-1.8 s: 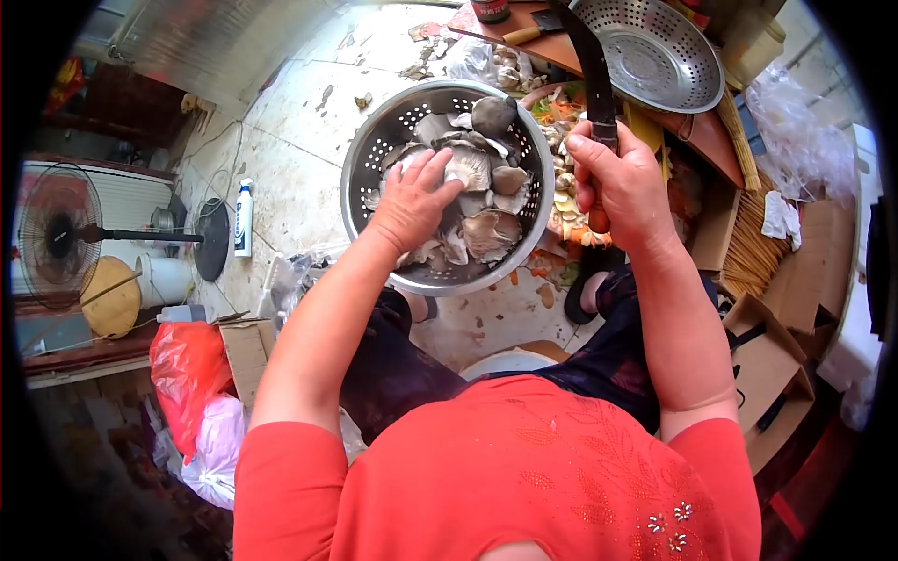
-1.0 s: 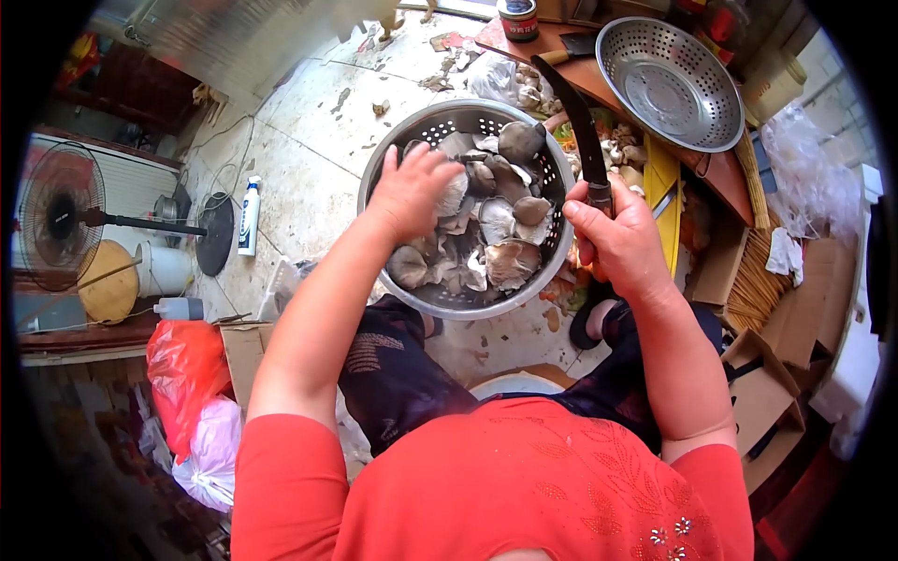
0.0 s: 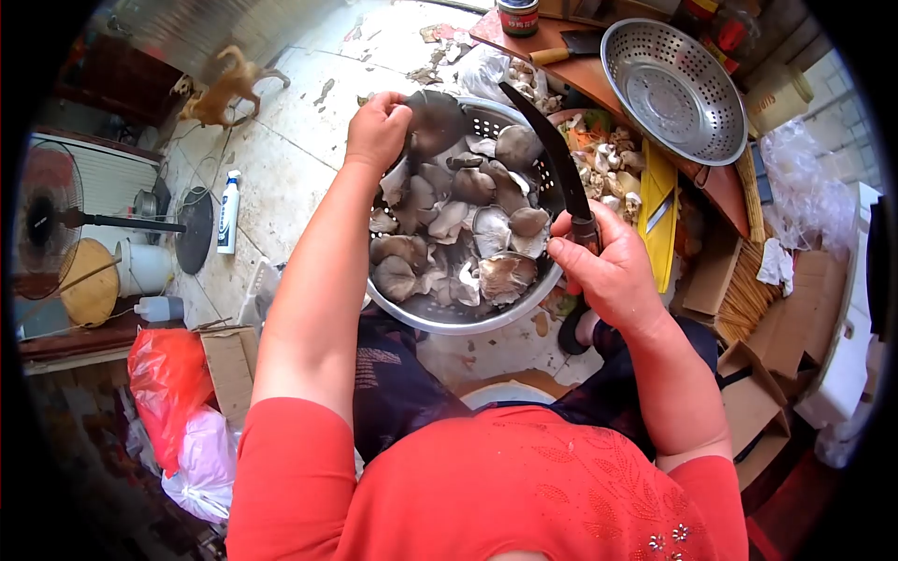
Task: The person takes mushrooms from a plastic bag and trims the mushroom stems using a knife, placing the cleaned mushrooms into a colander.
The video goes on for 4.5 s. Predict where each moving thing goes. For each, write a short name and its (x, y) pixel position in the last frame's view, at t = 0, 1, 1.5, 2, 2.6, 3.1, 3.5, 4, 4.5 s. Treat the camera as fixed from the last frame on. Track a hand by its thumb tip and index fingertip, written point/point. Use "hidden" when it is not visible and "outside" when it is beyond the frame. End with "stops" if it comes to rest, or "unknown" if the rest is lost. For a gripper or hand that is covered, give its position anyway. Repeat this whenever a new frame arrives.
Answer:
curved knife with wooden handle: (568, 175) (550, 176) (548, 173) (564, 172) (530, 180) (401, 196) (414, 202) (431, 183) (443, 243)
steel colander of mushrooms: (466, 215) (450, 226) (447, 233) (451, 236) (435, 238) (388, 244) (398, 223) (403, 212) (404, 217)
dark round oyster mushroom: (394, 180) (372, 175) stops
pale ribbed oyster mushroom: (507, 276) (507, 276) (508, 280) (456, 248) (371, 214) stops
left hand: (403, 110)/(399, 104) (341, 168)/(325, 150) (506, 280)/(508, 245) (447, 246)/(441, 236) (334, 207)/(320, 193) (323, 306)/(320, 302) (334, 282)/(336, 276) (342, 284)/(342, 282) (322, 276)/(310, 270)
right hand: (553, 242)/(559, 235) (538, 249)/(543, 243) (535, 243)/(542, 236) (546, 245)/(552, 237) (518, 249)/(524, 242) (416, 286)/(420, 266) (415, 278)/(416, 261) (415, 266)/(424, 249) (436, 301)/(434, 283)

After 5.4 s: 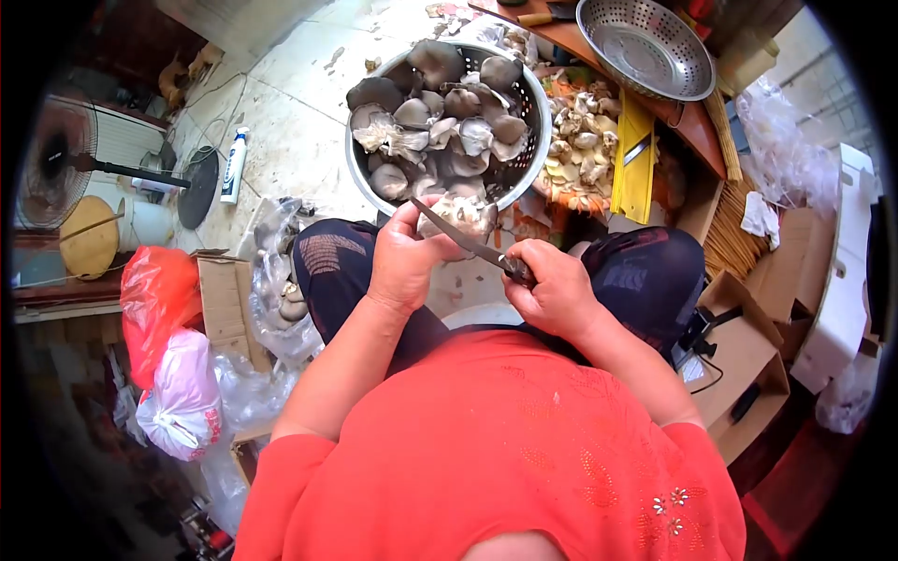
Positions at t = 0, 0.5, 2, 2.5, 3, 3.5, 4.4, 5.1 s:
curved knife with wooden handle: (470, 245) (462, 252) (470, 263) (481, 253) (472, 253) (487, 273) (493, 270) (527, 194)
small pale oyster mushroom: (457, 220) (455, 241) (430, 252) (418, 246) (450, 250) (437, 254) (440, 270) (416, 172)
left hand: (461, 240)/(445, 200) (456, 246)/(439, 216) (424, 252)/(422, 227) (415, 248)/(413, 222) (452, 261)/(443, 244) (440, 258)/(429, 254) (434, 272)/(430, 262) (386, 188)/(372, 168)
right hand: (512, 280)/(515, 260) (504, 279)/(507, 264) (512, 286)/(517, 272) (517, 278)/(524, 267) (503, 285)/(503, 271) (516, 298)/(515, 286) (512, 296)/(513, 284) (525, 251)/(530, 246)

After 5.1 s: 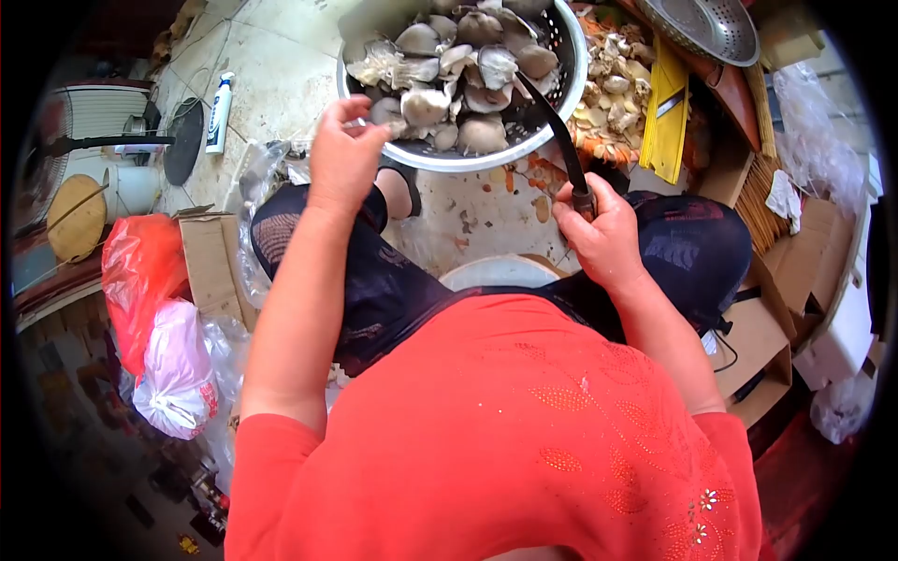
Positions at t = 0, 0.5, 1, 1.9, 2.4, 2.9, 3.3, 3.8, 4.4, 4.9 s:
curved knife with wooden handle: (564, 140) (562, 129) (565, 119) outside outside outside outside (515, 11) (589, 67) (551, 169)
small pale oyster mushroom: (424, 107) (437, 100) (448, 95) (421, 124) stops
large gray oyster mushroom: hidden hidden hidden hidden hidden hidden (348, 180) (315, 110) (501, 159) (476, 185)
left hand: (387, 126)/(369, 103) (456, 112)/(451, 106) (447, 104)/(441, 96) (290, 181)/(288, 173) (339, 167)/(339, 166) (351, 167)/(344, 173) (330, 155)/(326, 162) (244, 115)/(268, 76) (404, 111)/(487, 108) (465, 171)/(464, 139)
right hand: (559, 209)/(564, 204) (557, 198)/(565, 191) (555, 192)/(564, 186) (565, 33)/(568, 26) (531, 10)/(535, 9) (535, 16)/(542, 18) (530, 17)/(537, 17) (504, 76)/(511, 58) (572, 181)/(566, 144) (557, 222)/(555, 195)

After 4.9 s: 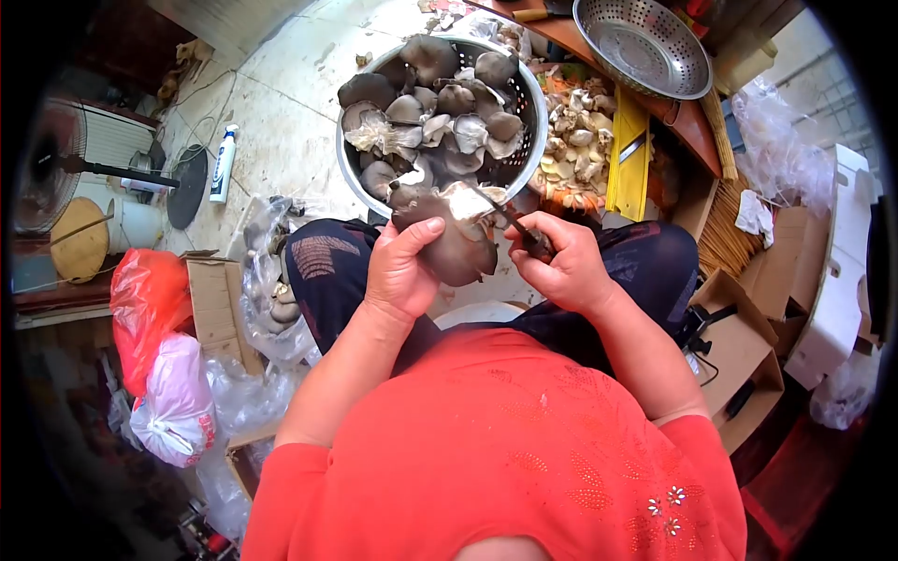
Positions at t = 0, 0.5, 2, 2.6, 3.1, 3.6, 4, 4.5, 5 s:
curved knife with wooden handle: (508, 217) (474, 247) (541, 302) (557, 239) (511, 223) (476, 196) (480, 204) (465, 203) (450, 216)
large gray oyster mushroom: (452, 236) (460, 255) (495, 277) (440, 177) stops
thick-stemmed oyster mushroom cluster: hidden hidden hidden hidden hidden hidden hidden (277, 204) (254, 194)
clear plastic bag of mushrooms: (271, 280) (271, 280) (271, 280) (271, 280) (271, 280) (271, 280) (277, 241) (264, 273) (264, 273)
left hand: (438, 222)/(439, 197) (450, 242)/(451, 208) (508, 292)/(490, 252) (418, 181)/(409, 165) (237, 208)/(232, 195) (272, 235)/(271, 230) (310, 207)/(315, 205) (297, 201)/(296, 201) (242, 200)/(245, 190)
right hand: (515, 260)/(513, 238) (512, 282)/(508, 261) (545, 316)/(551, 304) (540, 294)/(545, 290) (500, 283)/(505, 274) (464, 252)/(465, 242) (470, 245)/(470, 236) (461, 228)/(456, 218) (453, 253)/(449, 244)

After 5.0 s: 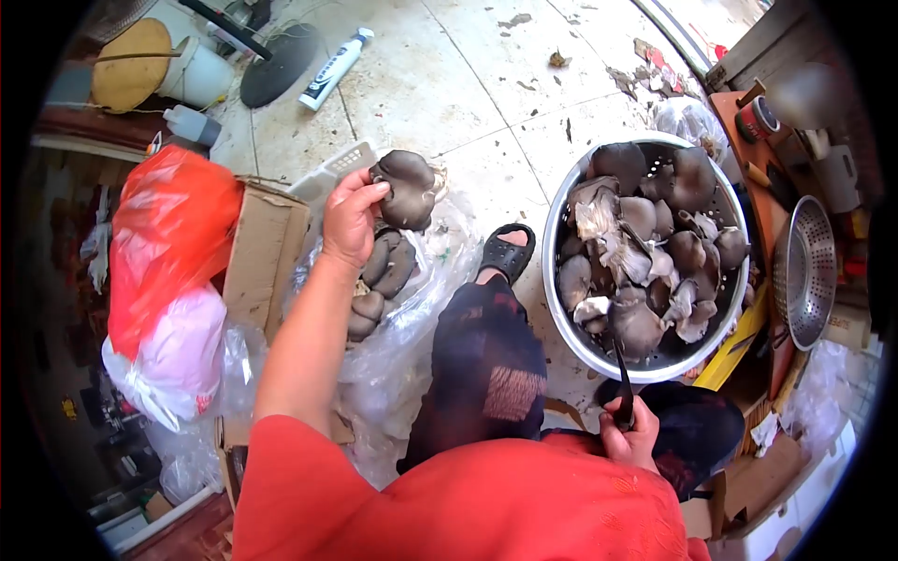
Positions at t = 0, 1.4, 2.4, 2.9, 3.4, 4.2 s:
curved knife with wooden handle: (624, 381) (626, 479) (631, 467) (715, 407) (707, 345) (674, 409)
thick-stemmed oyster mushroom cluster: (407, 189) (641, 489) (653, 488) (671, 431) (687, 305) (697, 405)
left hand: (385, 188)/(393, 172) (621, 467)/(646, 456) (635, 484)/(649, 454) (666, 419)/(681, 391) (687, 305)/(689, 263) (684, 403)/(702, 363)
right hand: (605, 416)/(611, 411) (626, 497)/(640, 494) (625, 480)/(648, 469) (668, 451)/(671, 430) (667, 393)/(671, 376) (644, 453)/(654, 442)

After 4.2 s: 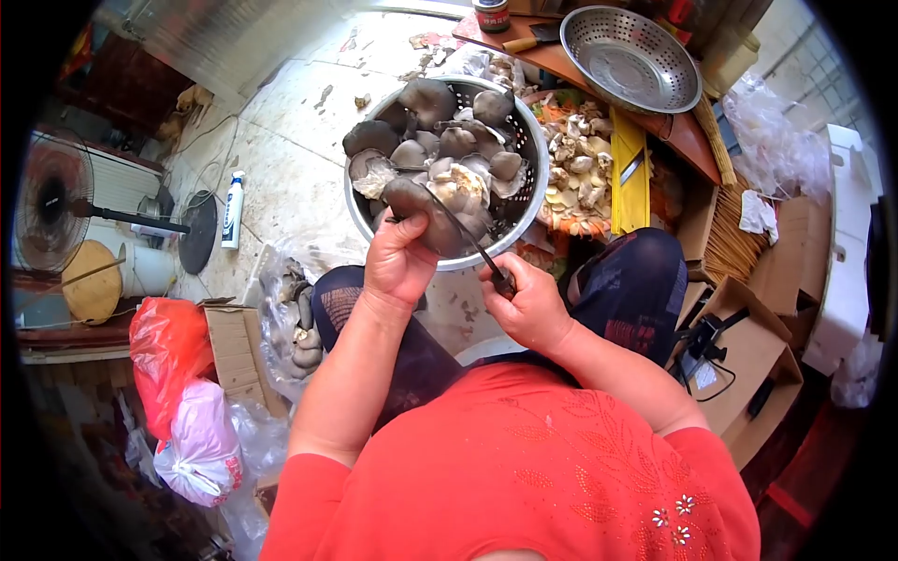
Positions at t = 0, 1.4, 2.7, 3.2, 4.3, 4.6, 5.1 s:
curved knife with wooden handle: (470, 237) (542, 318) (569, 311) (567, 258) (394, 282) (406, 276) (391, 277)
thick-stemmed oyster mushroom cluster: (435, 210) (499, 321) (439, 258) (408, 202) stops
left hand: (420, 217)/(425, 186) (505, 324)/(525, 317) (447, 265)/(450, 248) (500, 321)/(500, 270) (452, 332)/(445, 292) (453, 329)/(446, 288) (440, 328)/(434, 286)
right hand: (486, 290)/(490, 276) (561, 366)/(564, 356) (577, 369)/(580, 361) (553, 340)/(550, 314) unknown

